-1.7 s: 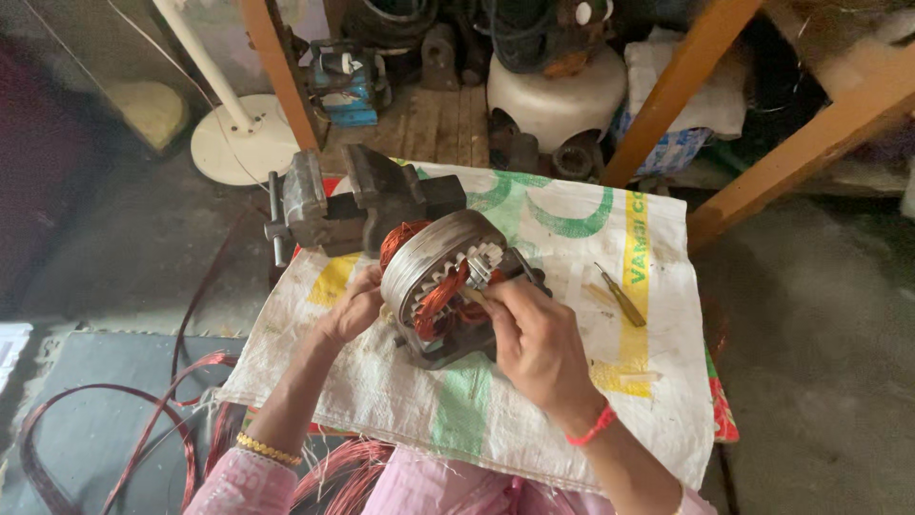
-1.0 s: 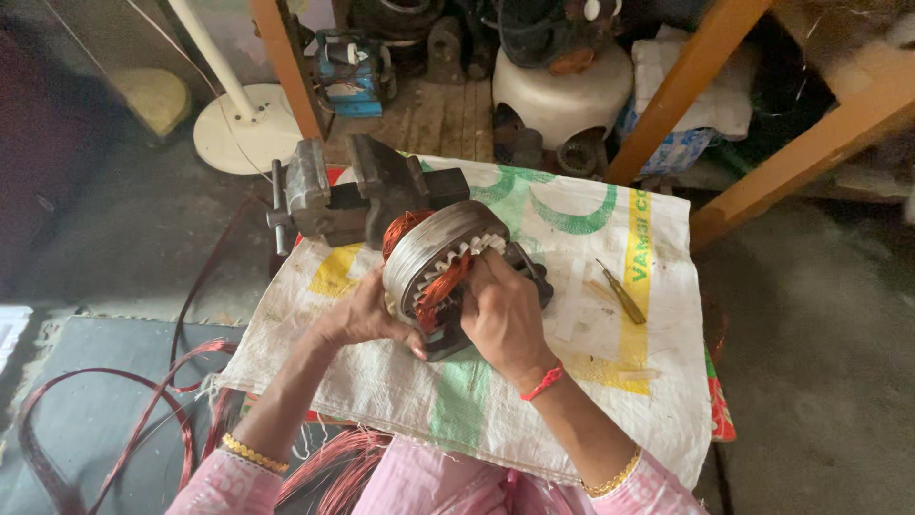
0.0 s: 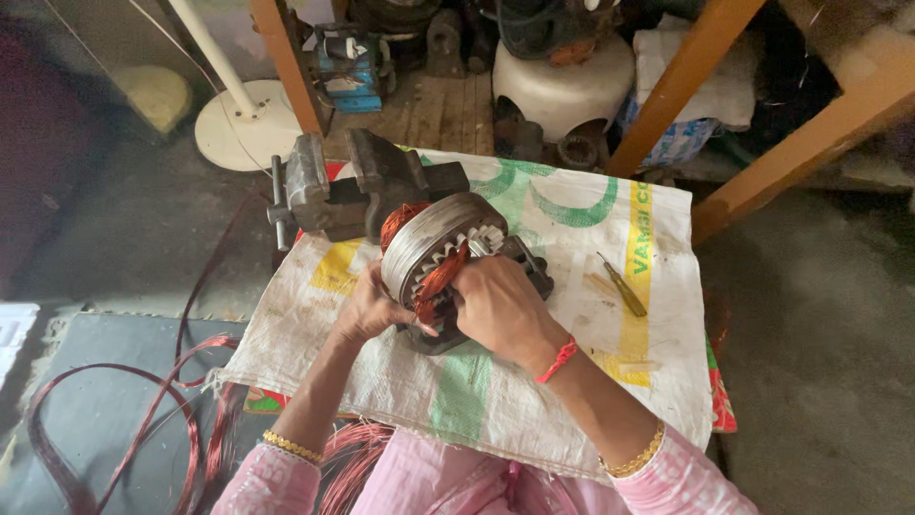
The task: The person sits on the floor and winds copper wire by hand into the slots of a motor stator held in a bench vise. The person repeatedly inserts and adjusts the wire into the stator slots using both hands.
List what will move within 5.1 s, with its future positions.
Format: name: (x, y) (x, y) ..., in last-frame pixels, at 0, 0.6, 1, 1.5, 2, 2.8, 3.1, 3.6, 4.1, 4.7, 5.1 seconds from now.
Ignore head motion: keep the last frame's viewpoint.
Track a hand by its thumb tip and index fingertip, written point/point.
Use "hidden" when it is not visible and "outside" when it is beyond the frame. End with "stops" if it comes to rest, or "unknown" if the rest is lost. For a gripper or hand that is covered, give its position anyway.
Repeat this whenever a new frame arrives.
thin wooden stick: hidden hidden (463, 299) hidden hidden hidden hidden hidden (478, 280) hidden hidden
right hand: (465, 300)/(466, 297) (470, 300)/(463, 295) (475, 314)/(468, 301) (467, 285)/(474, 285) (487, 307)/(478, 302) (458, 291)/(465, 293) (454, 294)/(463, 299) (471, 308)/(467, 298) (484, 294)/(487, 296) (466, 287)/(462, 279) (474, 301)/(476, 300)

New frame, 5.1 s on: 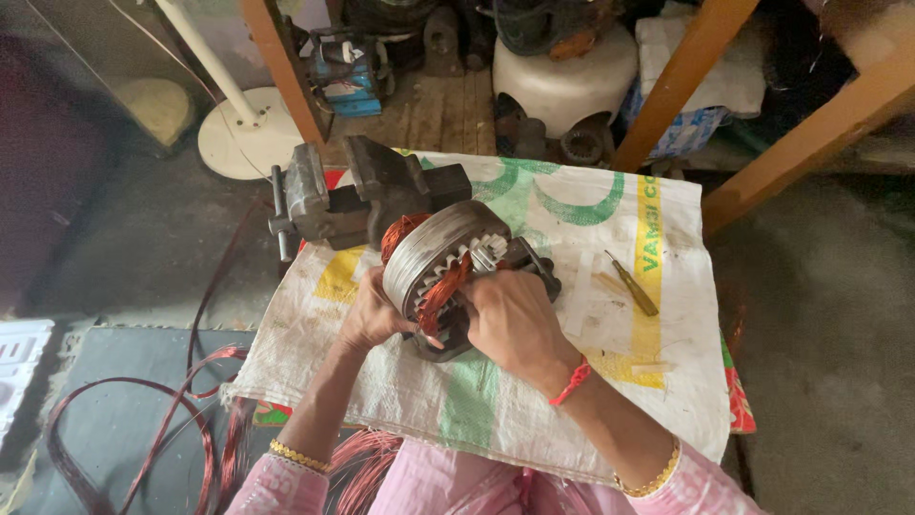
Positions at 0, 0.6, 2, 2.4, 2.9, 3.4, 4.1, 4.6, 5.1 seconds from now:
thin wooden stick: hidden hidden hidden hidden hidden hidden (468, 286) (465, 296) (461, 306)
right hand: (473, 307)/(475, 306) (485, 321)/(468, 299) (459, 299)/(463, 297) (459, 303)/(464, 306) (457, 308)/(463, 309) (477, 323)/(467, 305) (472, 291)/(467, 283) (459, 301)/(456, 294) (483, 324)/(474, 315)

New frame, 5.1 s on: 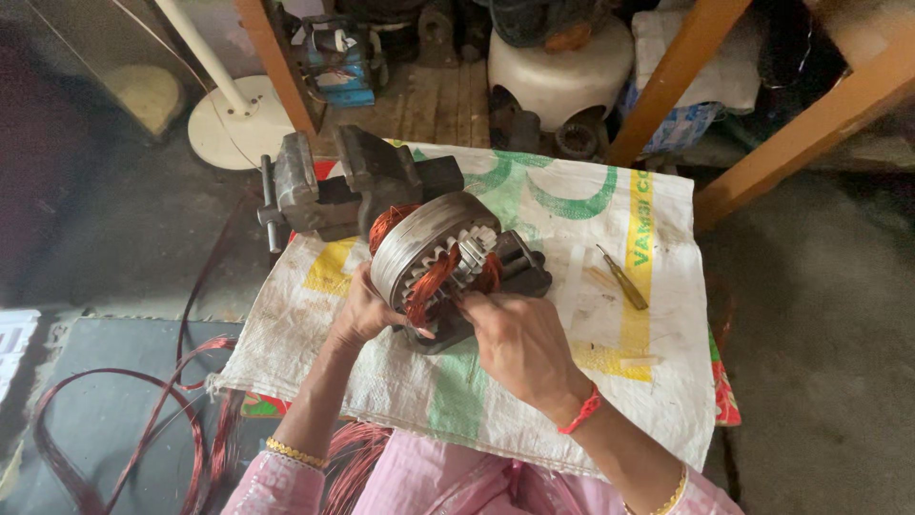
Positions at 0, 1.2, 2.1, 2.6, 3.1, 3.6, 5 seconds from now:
thin wooden stick: (456, 296) (492, 287) hidden hidden hidden (455, 298) hidden
left hand: (429, 330)/(422, 268) (432, 287)/(429, 255) (443, 301)/(411, 244) (450, 308)/(411, 239) (443, 297)/(422, 249) (447, 305)/(422, 253) (440, 297)/(425, 256)
right hand: (478, 315)/(469, 306) (478, 286)/(478, 284) (455, 273)/(454, 261) (451, 281)/(456, 286) (459, 299)/(455, 284) (468, 314)/(460, 292) (459, 290)/(462, 295)

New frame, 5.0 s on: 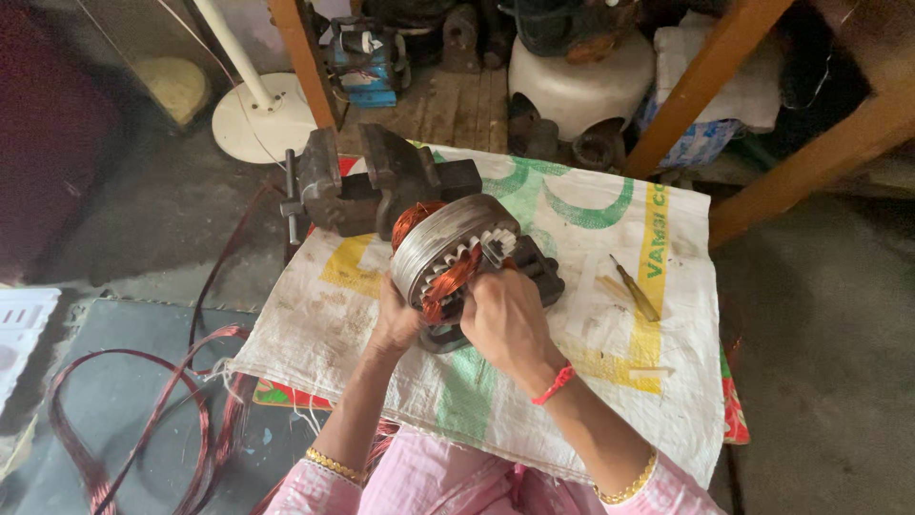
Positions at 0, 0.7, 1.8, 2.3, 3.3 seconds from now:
right hand: (473, 296)/(475, 301) (490, 322)/(481, 300) (468, 289)/(472, 296) (483, 323)/(476, 298) (477, 277)/(481, 278)

